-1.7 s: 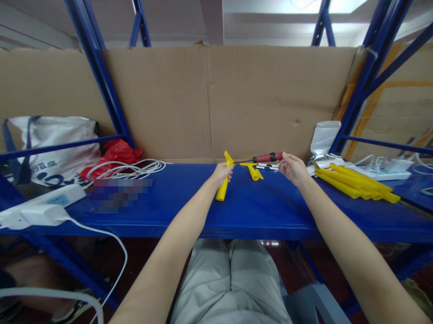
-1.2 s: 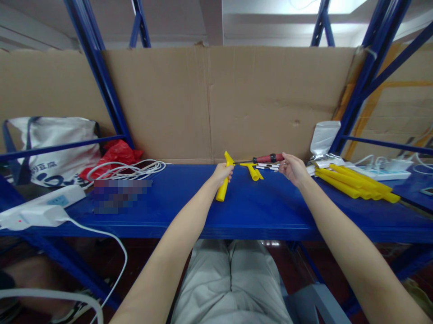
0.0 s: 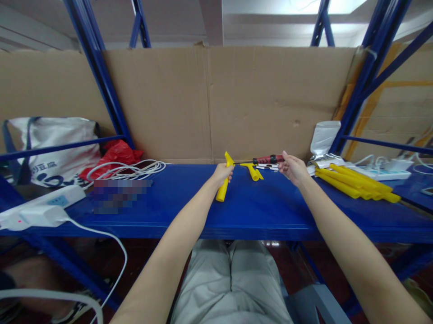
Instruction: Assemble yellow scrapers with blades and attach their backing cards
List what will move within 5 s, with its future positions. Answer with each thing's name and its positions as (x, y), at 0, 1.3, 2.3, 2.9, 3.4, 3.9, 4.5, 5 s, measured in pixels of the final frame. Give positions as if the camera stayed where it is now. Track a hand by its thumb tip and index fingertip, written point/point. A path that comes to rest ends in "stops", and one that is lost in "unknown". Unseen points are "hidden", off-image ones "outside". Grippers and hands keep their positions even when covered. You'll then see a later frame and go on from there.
yellow plastic scraper: (225, 177) (226, 177) (227, 175) (231, 179) (233, 178) stops
red and black screwdriver: (265, 159) (264, 160) (259, 173) (255, 183) stops
left hand: (233, 168)/(233, 168) (235, 169)/(234, 169) (231, 174)/(232, 161) (234, 180)/(241, 171) (235, 181)/(243, 172) stops
right hand: (281, 149)/(282, 158) (278, 151)/(282, 159) (270, 166)/(273, 168) (284, 179)/(278, 178) (280, 176)/(276, 171) (279, 175)/(274, 172) (272, 173)/(271, 174) (272, 177)/(270, 179)

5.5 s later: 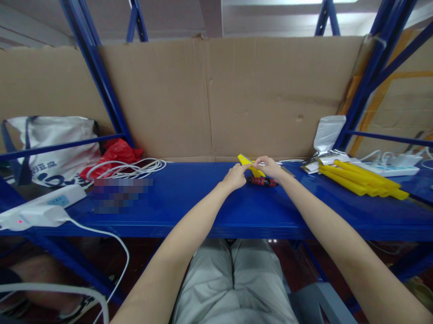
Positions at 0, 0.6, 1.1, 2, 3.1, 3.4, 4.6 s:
yellow plastic scraper: (242, 168) (244, 167) (244, 166) (242, 168) (239, 176) (241, 175) (245, 179)
left hand: (242, 176)/(250, 165) (242, 175)/(251, 166) (243, 175)/(253, 166) (239, 178)/(248, 162) (245, 176)/(240, 155) (248, 176)/(243, 153) (256, 181)/(253, 160)
right hand: (253, 164)/(254, 167) (253, 164)/(252, 166) (254, 164)/(253, 166) (254, 162)/(255, 165) (279, 172)/(275, 169) (277, 172)/(274, 170) (259, 160)/(258, 161)

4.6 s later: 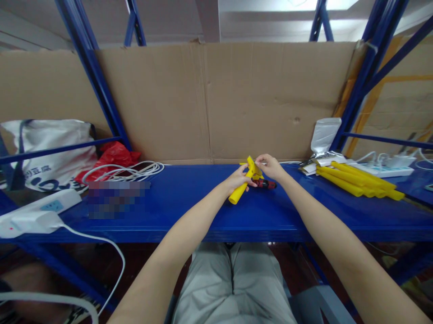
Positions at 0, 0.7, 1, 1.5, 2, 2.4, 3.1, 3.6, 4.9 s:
red and black screwdriver: (259, 184) (259, 184) (259, 184) (259, 184) (255, 182) (264, 166) (272, 157) stops
left hand: (254, 184)/(252, 162) (253, 185)/(252, 164) (253, 185)/(252, 162) (248, 176)/(244, 157) (244, 177)/(237, 161) (243, 177)/(235, 162) (247, 179)/(237, 164) stops
right hand: (257, 162)/(256, 163) (254, 165)/(255, 165) (253, 164)/(255, 160) (256, 166)/(257, 164) (267, 189)/(272, 185) (271, 151)/(279, 156) (291, 142)/(294, 152) (289, 143)/(293, 152) (291, 146)/(292, 152)

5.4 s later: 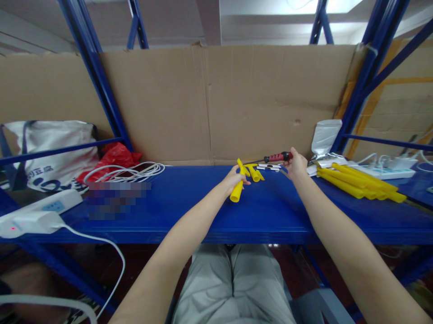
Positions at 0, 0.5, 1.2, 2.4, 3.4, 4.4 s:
right hand: (291, 147)/(293, 154) (286, 143)/(286, 151) (285, 142)/(287, 151) (280, 154)/(278, 152) (280, 145)/(282, 152) (278, 152)/(278, 147)

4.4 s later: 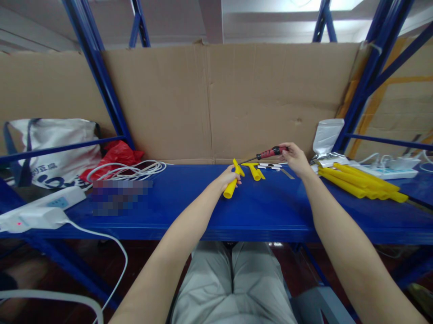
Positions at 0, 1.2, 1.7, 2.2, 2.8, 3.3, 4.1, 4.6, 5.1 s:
right hand: (280, 151)/(279, 146) (282, 145)/(287, 152) (285, 145)/(285, 150) (285, 144)/(283, 150) (282, 144)/(288, 152) (284, 144)/(284, 150) stops

